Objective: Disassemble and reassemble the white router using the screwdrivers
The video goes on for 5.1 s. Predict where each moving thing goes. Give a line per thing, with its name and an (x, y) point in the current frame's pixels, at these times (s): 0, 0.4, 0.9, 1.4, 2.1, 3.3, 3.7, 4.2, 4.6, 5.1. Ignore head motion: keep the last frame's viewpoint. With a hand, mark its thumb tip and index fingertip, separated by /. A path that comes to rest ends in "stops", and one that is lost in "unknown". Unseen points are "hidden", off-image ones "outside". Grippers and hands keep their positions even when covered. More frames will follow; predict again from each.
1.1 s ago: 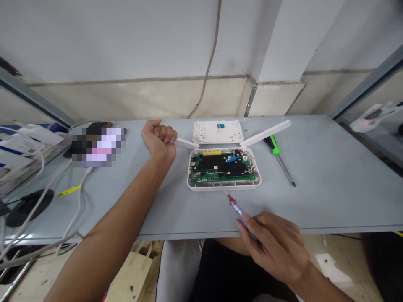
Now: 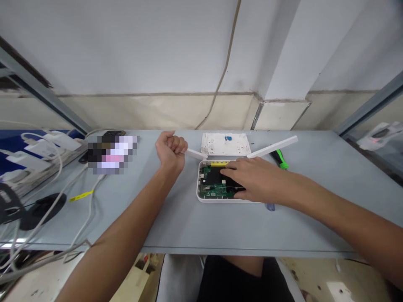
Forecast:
green circuit board: (224, 182) (219, 181) (222, 179) (256, 142) (258, 145) (273, 137) (259, 153) (239, 163) (235, 168) (239, 161)
white router housing with antennas: (227, 185) (224, 185) (225, 184) (226, 178) (230, 177) (232, 176) (232, 178) (238, 183) stops
left hand: (175, 134)/(165, 148) (176, 134)/(166, 149) (174, 131)/(164, 147) (176, 127)/(166, 143) (180, 127)/(175, 136) (184, 127)/(179, 136) (181, 128)/(178, 135) (209, 135)/(214, 143) (224, 158)/(226, 145) (216, 157)/(222, 145)
right hand: (236, 189)/(225, 179) (239, 186)/(224, 180) (242, 179)/(229, 176) (270, 140)/(268, 153) (271, 145)/(266, 144) (279, 144)/(287, 142) (265, 167)/(273, 158) (247, 173)/(243, 179) (242, 180)/(238, 174) (249, 183)/(247, 143)

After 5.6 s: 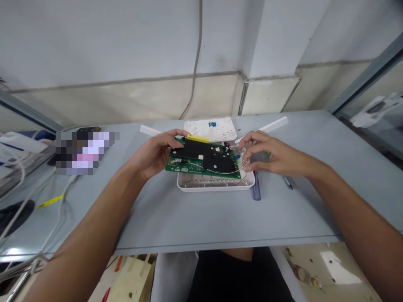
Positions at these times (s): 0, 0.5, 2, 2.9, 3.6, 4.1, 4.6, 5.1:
green circuit board: (204, 158) (204, 161) (213, 170) (215, 172) (217, 173) (219, 175) (222, 178) (222, 179)
blue fiber connector with white lead: (237, 156) (239, 150) (263, 215) stops
left hand: (183, 147)/(188, 136) (183, 150)/(189, 139) (190, 160)/(198, 148) (201, 182)/(205, 139) (205, 184)/(205, 146) (204, 155)/(203, 156) (208, 198)/(216, 151) (201, 192)/(208, 164)
right hand: (244, 169)/(244, 168) (240, 148)/(236, 152) (247, 151)/(245, 154) (231, 171)/(239, 171) (236, 162)/(237, 163) stops

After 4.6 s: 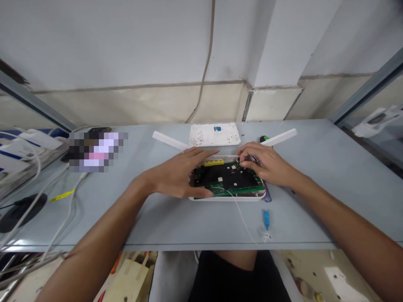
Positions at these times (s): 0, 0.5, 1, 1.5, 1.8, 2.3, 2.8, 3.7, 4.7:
blue fiber connector with white lead: (266, 219) (266, 219) (266, 219) (266, 219) (266, 219) (266, 219) (266, 219) (266, 219) (266, 203)
left hand: (214, 197)/(221, 152) (207, 191)/(214, 164) (203, 191)/(203, 190) (200, 183)/(198, 189) (198, 182)/(197, 190) (206, 166)/(209, 167) (211, 158)/(211, 162) (212, 159)/(215, 161) (212, 157)/(215, 158)
right hand: (241, 160)/(242, 165) (240, 161)/(244, 165) (239, 161)/(243, 165) (238, 161)/(241, 165) (239, 161)/(242, 166) (238, 160)/(240, 165) (239, 162)/(241, 167) (240, 194)/(227, 164) (269, 224)/(267, 220)

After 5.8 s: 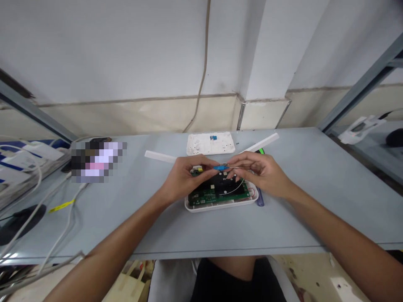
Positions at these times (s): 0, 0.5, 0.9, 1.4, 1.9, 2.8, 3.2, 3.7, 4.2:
white vented router cover: (210, 143) (210, 143) (210, 143) (215, 133) (196, 173) (211, 198) stops
blue fiber connector with white lead: (221, 168) (223, 176) (235, 165) (240, 158) (247, 142) (218, 181) stops
left hand: (218, 170)/(220, 166) (225, 179)/(228, 177) (212, 148)/(213, 140) (216, 135)/(206, 125) (194, 177)/(196, 141) (216, 199)/(221, 173) (217, 200)/(221, 172) (217, 200)/(219, 173) (217, 199)/(217, 170)
right hand: (233, 171)/(228, 163) (224, 178)/(222, 178) (230, 170)/(230, 166) (237, 165)/(236, 161) (247, 148)/(245, 146) (231, 177)/(221, 183) (235, 175)/(225, 182) (233, 174)/(226, 184) (236, 176)/(229, 186)

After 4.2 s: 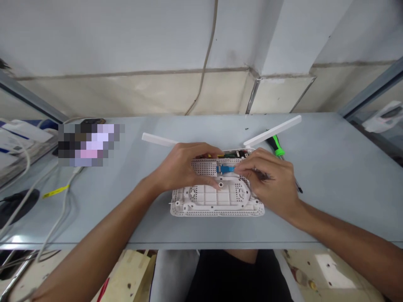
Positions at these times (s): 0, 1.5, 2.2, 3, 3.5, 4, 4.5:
white router housing with antennas: (232, 154) (232, 154) (232, 154) (232, 154) (232, 154) (232, 154) (233, 185)
white vented router cover: (217, 189) (225, 190) (220, 195) (206, 185) (227, 146) (252, 149) (240, 178)
blue fiber connector with white lead: (228, 169) (230, 170) (230, 173) (218, 163) (231, 148) hidden hidden
left hand: (225, 191)/(224, 159) (229, 189)/(223, 165) (229, 192)/(225, 163) (204, 164)/(208, 142) (211, 152)/(229, 144) (218, 165)/(245, 159) (221, 203)/(238, 176)
right hand: (246, 167)/(239, 177) (238, 168)/(234, 171) (238, 175)/(232, 179) (236, 159)/(235, 152) (269, 137)/(246, 139) (284, 152)/(244, 147) (252, 202)/(228, 164)

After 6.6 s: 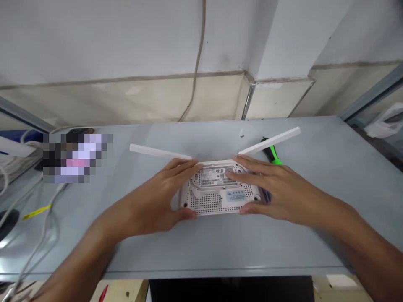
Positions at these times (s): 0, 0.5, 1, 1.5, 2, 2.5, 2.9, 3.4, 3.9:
white router housing with antennas: (220, 191) (226, 202) (221, 188) (210, 193) (212, 191) (211, 200) (213, 193) (214, 192) (215, 207)
white vented router cover: (220, 187) (229, 214) (209, 204) (209, 204) (209, 204) (209, 204) (209, 204) (212, 214) (214, 241)
left hand: (194, 209)/(205, 168) (189, 215)/(191, 177) (167, 140)/(169, 144) (186, 147)/(182, 146) (196, 152)/(207, 143) (197, 159)/(208, 143) (203, 171)/(203, 163) (197, 158)/(194, 164) (205, 171)/(205, 164)
right hand: (238, 212)/(226, 176) (258, 176)/(250, 166) (279, 127)/(290, 129) (246, 128)/(252, 135) (209, 158)/(207, 158) (225, 155)/(205, 136) (221, 165)/(216, 161) (226, 158)/(222, 161) (220, 162)/(218, 167)

